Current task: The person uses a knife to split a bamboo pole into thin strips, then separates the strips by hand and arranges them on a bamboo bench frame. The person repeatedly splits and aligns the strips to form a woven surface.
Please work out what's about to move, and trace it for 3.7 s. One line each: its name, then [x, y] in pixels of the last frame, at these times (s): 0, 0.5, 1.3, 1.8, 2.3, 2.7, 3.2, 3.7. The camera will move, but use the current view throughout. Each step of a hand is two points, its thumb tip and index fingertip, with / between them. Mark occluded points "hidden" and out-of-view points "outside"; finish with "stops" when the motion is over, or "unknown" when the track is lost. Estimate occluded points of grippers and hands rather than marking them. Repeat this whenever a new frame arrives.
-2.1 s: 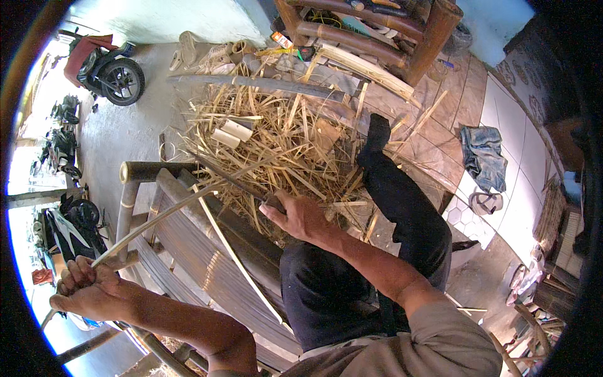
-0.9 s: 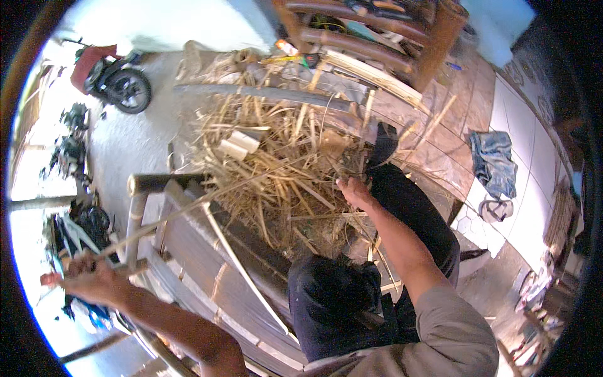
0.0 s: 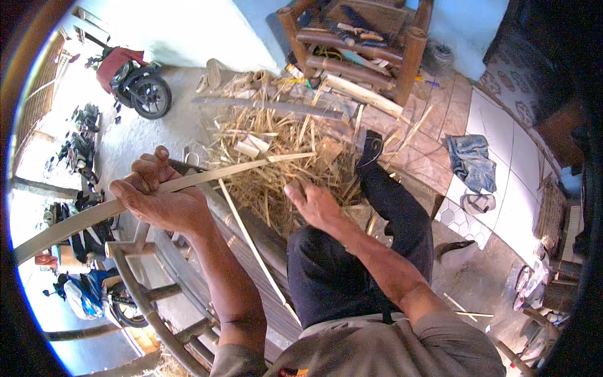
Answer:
long-bladed knife: [273, 176] [235, 173] [256, 160] [244, 172] [253, 165] [280, 161] [332, 166] [245, 160]
dark-skinned bamboo strip: [179, 184] [183, 170] [188, 177] [194, 164] [227, 163] [225, 166] [220, 167] [238, 152]
left hand: [104, 191]/[144, 191] [105, 165]/[136, 160] [98, 192]/[128, 174] [120, 165]/[145, 160] [159, 178]/[191, 182] [149, 181]/[179, 185] [155, 177]/[181, 182] [189, 146]/[213, 152]
right hand: [286, 192]/[299, 191] [267, 212]/[280, 206] [269, 187]/[285, 185] [281, 197]/[293, 190] [271, 184]/[286, 184] [294, 179]/[306, 182] [338, 176]/[348, 183] [268, 183]/[281, 181]

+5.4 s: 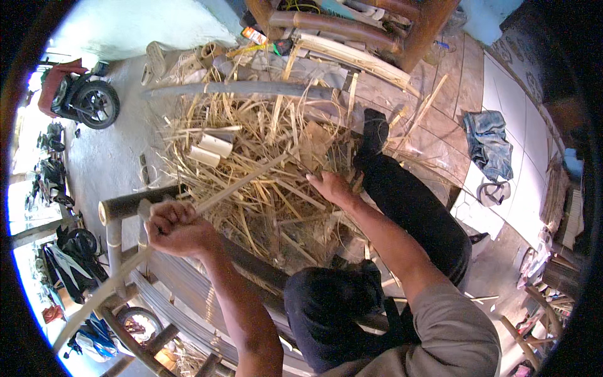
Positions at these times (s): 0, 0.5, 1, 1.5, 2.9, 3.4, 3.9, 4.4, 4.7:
long-bladed knife: [300, 165] [312, 161] [313, 165] [302, 190] [497, 235] [337, 248] [186, 285] [204, 241] [228, 210]
dark-skinned bamboo strip: [200, 208] [201, 201] [201, 205] [153, 244] hidden outside [118, 369] [128, 305] [140, 265]
left hand: [145, 219]/[165, 228] [142, 213]/[161, 226] [145, 218]/[166, 229] [83, 279]/[103, 268] unknown
right hand: [292, 186]/[309, 188] [317, 176]/[329, 185] [324, 185]/[336, 185] [314, 193]/[331, 204] [459, 294]/[466, 270] [352, 290]/[362, 267] [220, 314]/[239, 285] [235, 273]/[247, 251] [253, 232]/[261, 220]

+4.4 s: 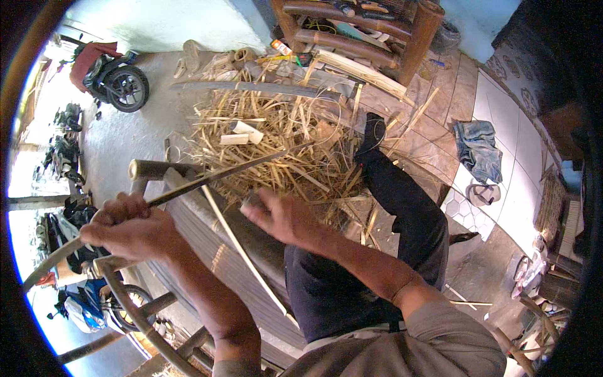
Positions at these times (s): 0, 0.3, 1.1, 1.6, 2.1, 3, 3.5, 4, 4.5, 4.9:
long-bladed knife: [231, 186] [250, 173] [323, 154] [326, 165] [247, 173] [289, 161] [320, 152] [155, 180] [279, 166] [251, 172]
dark-skinned bamboo strip: [170, 196] [181, 184] [195, 170] [170, 174] [169, 187] [193, 177] [170, 178] [159, 196] [156, 200] [163, 184]
left hand: [76, 239]/[115, 225] [72, 220]/[104, 220] [71, 194]/[92, 198] [71, 212]/[90, 188] [84, 233]/[128, 214] [73, 224]/[103, 216] [77, 212]/[105, 204] [75, 232]/[119, 222] [75, 236]/[112, 224] [85, 194]/[133, 191]
right hand: [251, 213]/[263, 202] [269, 191]/[275, 186] [319, 163]/[327, 166] [326, 171]/[338, 175] [253, 193]/[269, 187] [300, 169]/[311, 173] [324, 167]/[336, 166] [205, 225]/[226, 207] [297, 182]/[308, 182] [272, 193]/[279, 184]

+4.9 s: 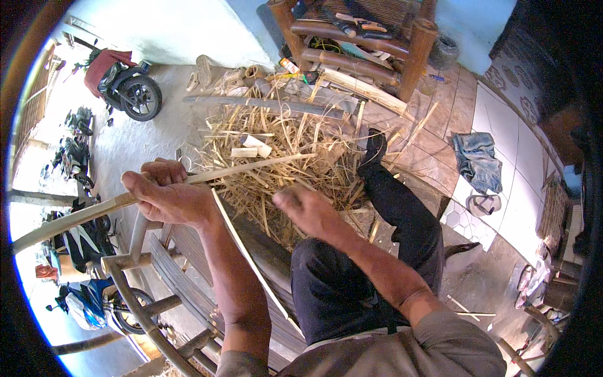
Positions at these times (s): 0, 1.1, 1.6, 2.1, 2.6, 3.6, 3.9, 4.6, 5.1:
long-bladed knife: [259, 181] [218, 176] [250, 173] [281, 170] [258, 172] [279, 160] [282, 161] [315, 165] [322, 167]
dark-skinned bamboo strip: [184, 182] [206, 175] [206, 177] [207, 176] [202, 182] [215, 185] [216, 185] [218, 193] [224, 192]
left hand: [114, 184]/[156, 187] [135, 172]/[174, 169] [125, 185]/[155, 174] [123, 188]/[150, 187] [128, 196]/[149, 190] [122, 204]/[141, 194] [121, 210]/[139, 195] [110, 223]/[125, 208] [113, 221]/[127, 214]
right hand: [278, 200]/[284, 193] [263, 201]/[276, 196] [281, 195]/[291, 191] [293, 182]/[306, 190] [283, 194]/[293, 188] [291, 177]/[303, 177] [294, 180]/[309, 181] [314, 176]/[325, 178] [320, 177]/[330, 184]

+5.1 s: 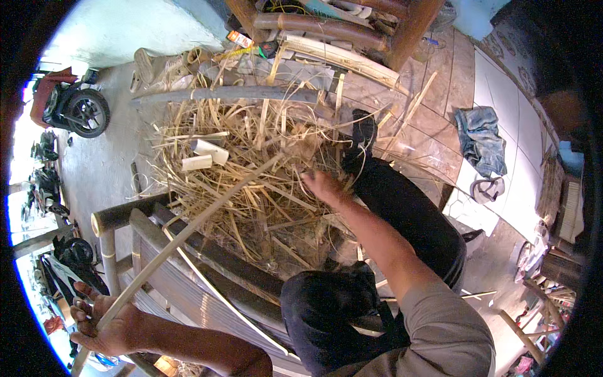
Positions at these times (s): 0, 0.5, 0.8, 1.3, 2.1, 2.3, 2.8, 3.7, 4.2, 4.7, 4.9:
long-bladed knife: [297, 165] [313, 169] [276, 191] [266, 182] [245, 194] [259, 181] [289, 174] [317, 181] [312, 191] stops
dark-skinned bamboo strip: [174, 243] [168, 234] [156, 236] [157, 234] [154, 234] [152, 239] [159, 228] [149, 283] [163, 323] [171, 333] [166, 335]
left hand: [77, 330]/[84, 319] [63, 315]/[82, 309] [60, 314]/[79, 303] [61, 313]/[83, 305] [61, 322]/[80, 302] [59, 312]/[83, 301] [59, 297]/[83, 295] [94, 332]/[98, 325] [134, 315]/[137, 308] [151, 321]/[152, 309] [152, 326]/[153, 313]
right hand: [296, 180]/[310, 183] [318, 188]/[332, 188] [290, 203]/[306, 203] [283, 195]/[297, 197] [272, 216]/[290, 209] [272, 200]/[288, 192] [293, 187]/[308, 185] [324, 203]/[335, 184] [327, 314]/[335, 296] [355, 348]/[372, 333] [354, 352]/[370, 333]

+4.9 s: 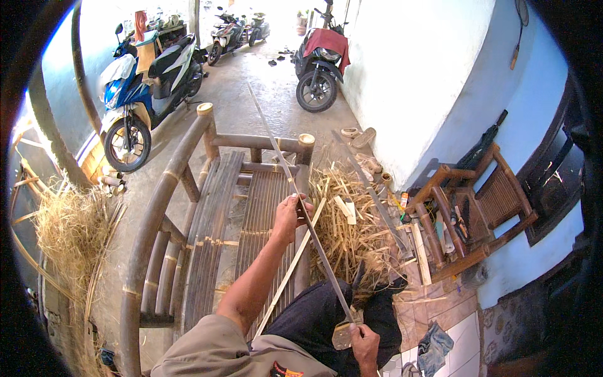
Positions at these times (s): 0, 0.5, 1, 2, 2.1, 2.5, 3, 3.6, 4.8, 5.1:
dark-skinned bamboo strip: [301, 207] [306, 204] [353, 184] [279, 222] [279, 224] [266, 233] [252, 244] [251, 259] [239, 277] [234, 328]
left hand: [294, 194]/[304, 197] [303, 201]/[313, 205] [348, 212]/[359, 210] [245, 323]/[246, 337] [245, 321]/[247, 334] [243, 345]/[248, 361] [247, 348]/[247, 355] [257, 357]/[258, 362] [236, 336]/[232, 339] [237, 338]/[224, 337]
right hand: [352, 324]/[354, 331] [345, 315]/[346, 321] [348, 248]/[344, 246] [278, 225]/[273, 229] [276, 227]/[272, 231] [266, 232]/[263, 240] [250, 237]/[247, 244] [250, 251]/[247, 259] [245, 281]/[249, 277] [273, 329]/[271, 321]

